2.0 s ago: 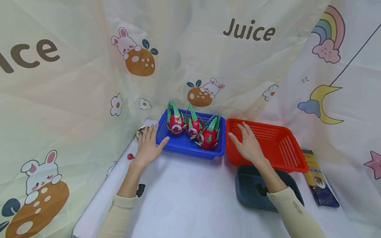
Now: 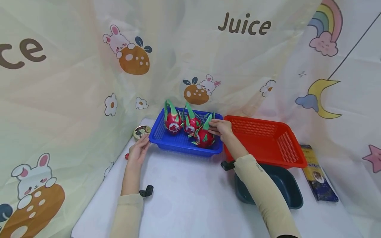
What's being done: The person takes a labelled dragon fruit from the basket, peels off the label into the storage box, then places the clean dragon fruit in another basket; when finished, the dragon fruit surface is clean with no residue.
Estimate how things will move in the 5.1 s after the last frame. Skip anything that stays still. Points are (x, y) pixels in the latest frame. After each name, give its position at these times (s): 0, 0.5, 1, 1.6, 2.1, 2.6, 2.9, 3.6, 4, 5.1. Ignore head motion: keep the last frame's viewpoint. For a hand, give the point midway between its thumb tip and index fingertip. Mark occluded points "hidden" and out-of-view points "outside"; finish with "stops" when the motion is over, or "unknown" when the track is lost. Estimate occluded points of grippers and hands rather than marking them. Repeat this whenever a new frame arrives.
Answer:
red dragon fruit with green leaves: (205, 136) (207, 132) (207, 136) (207, 150) (205, 166) (205, 171) (203, 174) stops
round red and white sticker label: (198, 138) (202, 135) (202, 140) (204, 156) (204, 172) (203, 177) (202, 180) stops
left hand: (147, 137) (147, 137) (147, 136) (147, 136) (147, 136) (148, 136) (148, 136) (166, 143) (189, 148) (201, 155)
right hand: (212, 121) (218, 114) (221, 115) (220, 128) (218, 144) (216, 151) (214, 155) (221, 156) (219, 167) (213, 177)

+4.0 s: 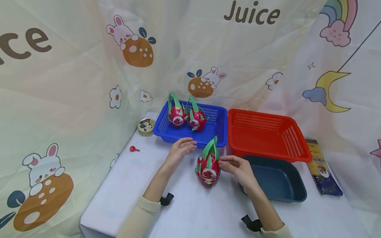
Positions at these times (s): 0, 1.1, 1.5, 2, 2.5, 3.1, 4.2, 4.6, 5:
round red and white sticker label: (209, 175) (208, 176) (209, 175) (209, 177) (210, 178) (210, 178) (241, 163) (249, 164) (251, 164)
left hand: (193, 142) (205, 149) (205, 149) (205, 150) stops
right hand: (223, 161) (217, 170) (216, 171) (216, 172) (218, 173) (217, 173) (248, 158) (256, 158) (258, 158)

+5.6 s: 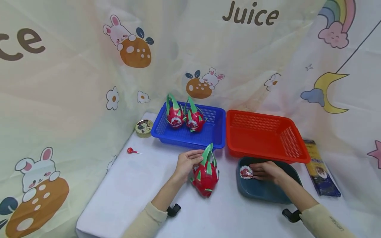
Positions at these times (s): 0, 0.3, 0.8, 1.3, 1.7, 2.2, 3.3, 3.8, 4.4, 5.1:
red dragon fruit with green leaves: (205, 177) (206, 177) (205, 177) (206, 178) (206, 179) (206, 179) (205, 179) (204, 178) (209, 179) (244, 137)
left hand: (204, 155) (205, 155) (204, 155) (205, 156) (205, 156) (205, 156) (204, 156) (203, 156) (204, 152) (220, 157)
right hand: (255, 167) (255, 167) (254, 168) (256, 169) (256, 170) (255, 171) (218, 161) (215, 160) (218, 159) (260, 120)

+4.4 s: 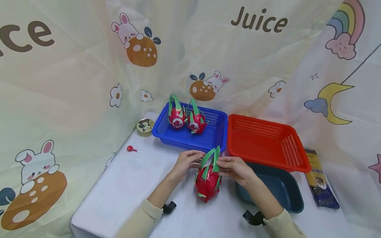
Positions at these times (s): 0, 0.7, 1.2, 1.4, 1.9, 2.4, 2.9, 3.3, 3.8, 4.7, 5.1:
red dragon fruit with green leaves: (208, 182) (249, 143) (257, 130) (255, 127) (247, 128) (242, 131) stops
left hand: (205, 155) (220, 160) (229, 158) (228, 156) (229, 154) (227, 154) (225, 154) (215, 154) (196, 149) (181, 147) (180, 146)
right hand: (218, 162) (262, 126) (267, 113) (265, 111) (255, 115) (250, 117) (249, 119) (245, 114) (221, 110) (198, 108) (201, 107)

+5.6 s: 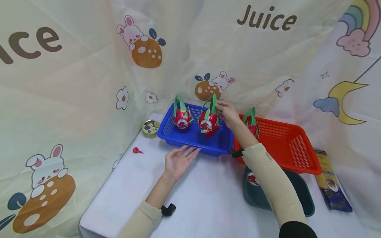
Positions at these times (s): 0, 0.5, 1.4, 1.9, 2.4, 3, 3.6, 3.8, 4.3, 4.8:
red dragon fruit with green leaves: (209, 122) (214, 127) (218, 164) (212, 176) (211, 178) (212, 177) (211, 178) stops
round red and white sticker label: (206, 126) (212, 133) (216, 171) (211, 183) (211, 183) (212, 184) stops
left hand: (186, 147) (186, 147) (186, 146) (187, 146) (189, 147) (202, 152) (209, 158) stops
right hand: (216, 103) (227, 106) (231, 142) (223, 156) (222, 157) (230, 163) (224, 176) (223, 177) (221, 180) (220, 182)

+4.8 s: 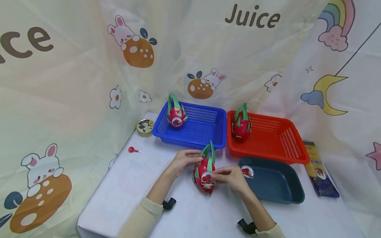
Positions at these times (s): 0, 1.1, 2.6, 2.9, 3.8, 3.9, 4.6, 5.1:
round red and white sticker label: (208, 180) (213, 177) (263, 173) (262, 174) (262, 177) stops
right hand: (214, 175) (216, 173) (269, 170) (269, 170) (270, 170) (268, 168) (226, 153) (214, 154)

